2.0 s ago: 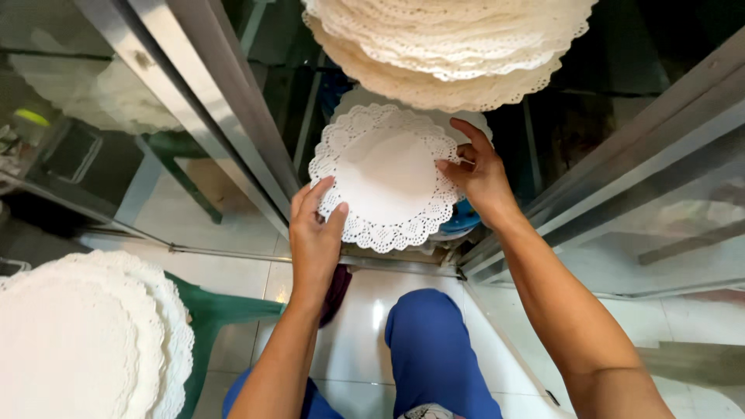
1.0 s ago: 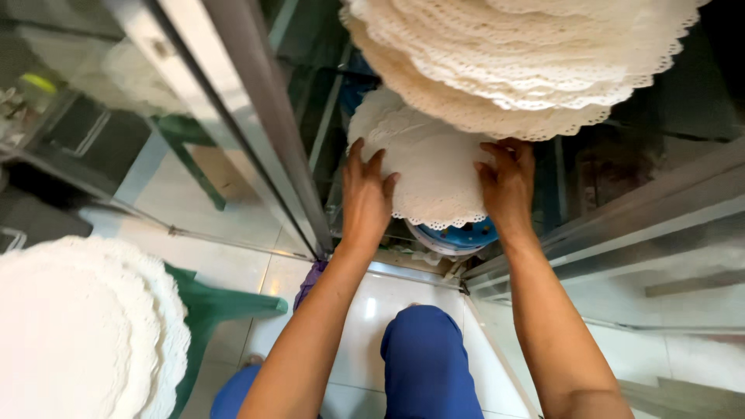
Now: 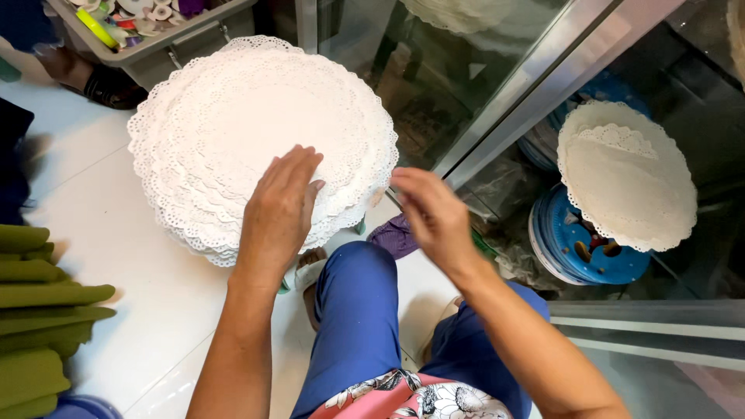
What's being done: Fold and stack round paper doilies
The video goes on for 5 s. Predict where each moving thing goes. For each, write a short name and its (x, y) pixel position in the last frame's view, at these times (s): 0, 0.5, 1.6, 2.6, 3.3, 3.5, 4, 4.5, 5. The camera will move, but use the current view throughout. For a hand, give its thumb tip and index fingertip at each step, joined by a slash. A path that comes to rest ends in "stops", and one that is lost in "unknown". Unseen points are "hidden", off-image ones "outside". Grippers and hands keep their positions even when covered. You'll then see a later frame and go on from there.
small white paper doily: (279, 128) (279, 128) (331, 142) (428, 154) (556, 187) (608, 190) (631, 187) (632, 190) (631, 184)
left hand: (321, 183)/(320, 157) (331, 195)/(314, 165) (361, 221)/(358, 219) (362, 185)/(333, 148) (514, 201)/(514, 176) (560, 195)/(571, 177) (597, 168)/(607, 151) (589, 181)/(589, 162) (427, 193)/(427, 168)
right hand: (402, 194)/(392, 180) (365, 204)/(342, 188) (366, 192)/(366, 178) (493, 197)/(483, 179) (603, 225)/(628, 199) (652, 229)/(689, 206) (675, 214)/(682, 203) (656, 216)/(674, 202) (659, 187)/(663, 179)

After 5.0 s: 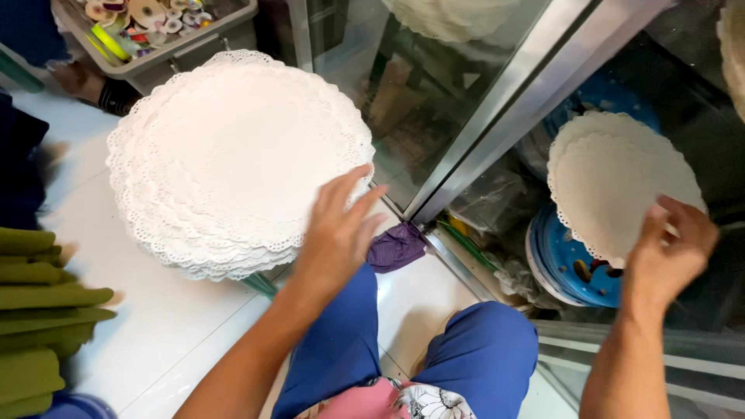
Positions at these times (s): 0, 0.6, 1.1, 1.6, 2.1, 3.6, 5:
small white paper doily: (285, 163) (285, 163) (284, 156) (335, 191) (487, 203) (625, 197) (628, 200)
left hand: (386, 214)/(385, 188) (309, 244)/(299, 207) (284, 226)/(286, 223) (351, 266)/(345, 242) (427, 226)/(411, 181) (582, 219)/(586, 184) (308, 208)/(293, 162)
right hand: (651, 209)/(656, 200) (369, 198)/(366, 182) (375, 201)/(361, 194) (391, 206)/(393, 186) (551, 226)/(551, 202) (663, 228)/(696, 210) (327, 217)/(305, 206)

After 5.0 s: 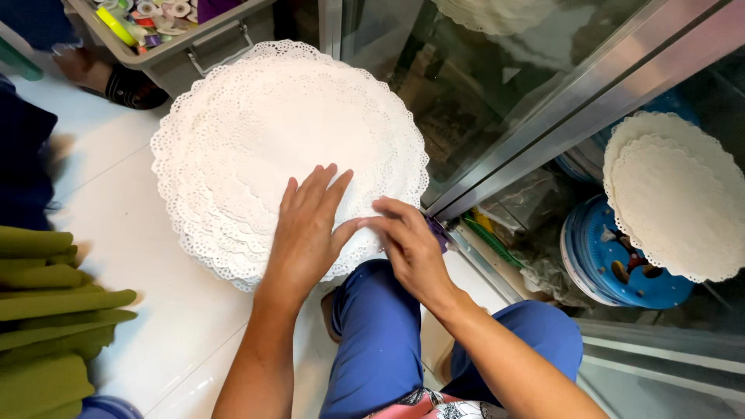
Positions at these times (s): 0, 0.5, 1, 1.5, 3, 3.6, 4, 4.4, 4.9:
small white paper doily: (320, 175) (323, 169) (334, 200) (396, 210) (703, 207) (686, 216) (694, 207) stops
left hand: (365, 221)/(349, 173) (344, 215)/(342, 207) (362, 266)/(366, 246) (431, 331)/(433, 309) (666, 208)/(680, 186) (648, 205)/(650, 170) (653, 225)/(657, 173) (509, 235)/(512, 185) (369, 228)/(340, 178)
right hand: (386, 231)/(366, 220) (417, 216)/(406, 206) (419, 206)/(396, 197) (447, 236)/(441, 190) (738, 236)/outside outside outside (679, 214)/(693, 195) (459, 225)/(451, 201)

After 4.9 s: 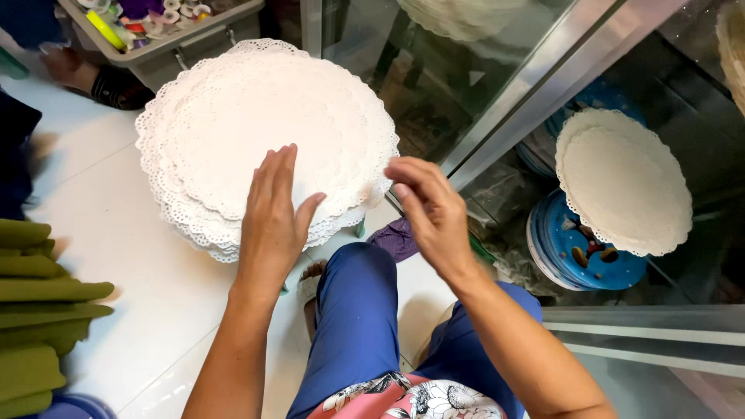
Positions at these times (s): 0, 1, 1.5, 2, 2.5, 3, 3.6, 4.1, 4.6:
small white paper doily: (262, 140) (262, 140) (262, 140) (262, 140) (269, 143) (269, 143) (283, 142) (276, 137) (316, 138)
left hand: (324, 195)/(295, 147) (325, 199)/(306, 178) (317, 188)/(312, 186) (329, 188)/(310, 175) (334, 195)/(310, 172) (313, 189)/(312, 187) (317, 190)/(309, 191) (309, 187)/(304, 193) (350, 209)/(352, 205)
right hand: (399, 186)/(391, 164) (358, 183)/(362, 149) (360, 187)/(361, 157) (357, 178)/(354, 147) (354, 165)/(344, 131) (350, 174)/(348, 140) (333, 185)/(330, 163) (342, 173)/(340, 147) (352, 172)/(352, 152)

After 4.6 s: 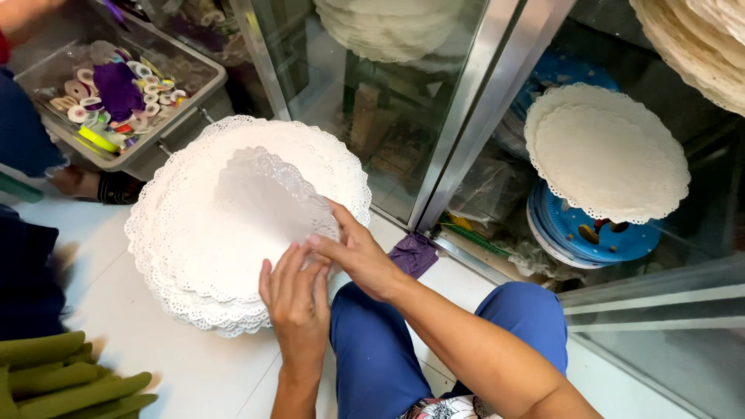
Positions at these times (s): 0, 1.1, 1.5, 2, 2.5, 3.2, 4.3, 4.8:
small white paper doily: (270, 212) (508, 190) (603, 161) (603, 163) (597, 160) (614, 158) stops
left hand: (322, 267)/(322, 263) (473, 224)/(466, 199) (560, 180)/(566, 155) (566, 169)/(569, 140) (567, 189)/(562, 162) (303, 255)/(285, 230) (290, 260)/(289, 260) (313, 279)/(315, 271)
right hand: (311, 235)/(312, 211) (582, 210)/(580, 182) (662, 188)/(686, 158) (652, 180)/(657, 165) (647, 186)/(660, 165) (464, 184)/(457, 167) (331, 207)/(325, 195) (320, 216)/(339, 189)

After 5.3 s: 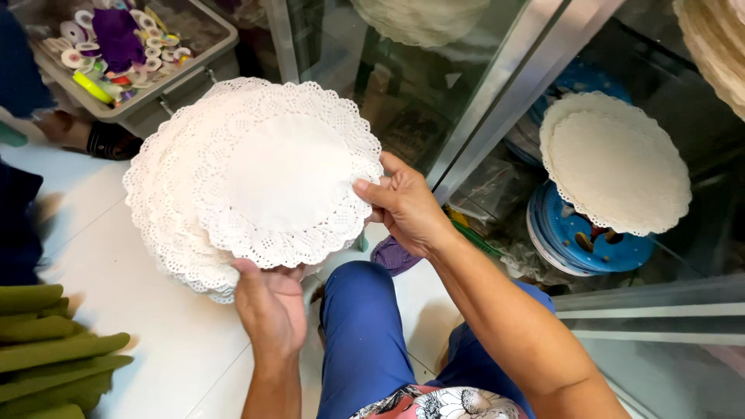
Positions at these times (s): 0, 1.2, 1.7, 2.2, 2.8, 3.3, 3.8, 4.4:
small white paper doily: (289, 173) (291, 174) (339, 161) (432, 182) (598, 184) (633, 165) (622, 177) (630, 172)
left hand: (239, 261)/(254, 242) (225, 219)/(205, 209) (249, 223)/(210, 192) (370, 215)/(329, 172) (529, 194)/(532, 173) (576, 160)/(582, 139) (563, 169)/(567, 141) (572, 157)/(568, 141)
right hand: (354, 184)/(351, 158) (367, 171)/(373, 165) (410, 160)/(411, 155) (500, 167)/(495, 159) (639, 190)/(645, 181) (669, 183)/(678, 177) (684, 182)/(693, 177) (681, 167)/(693, 169)

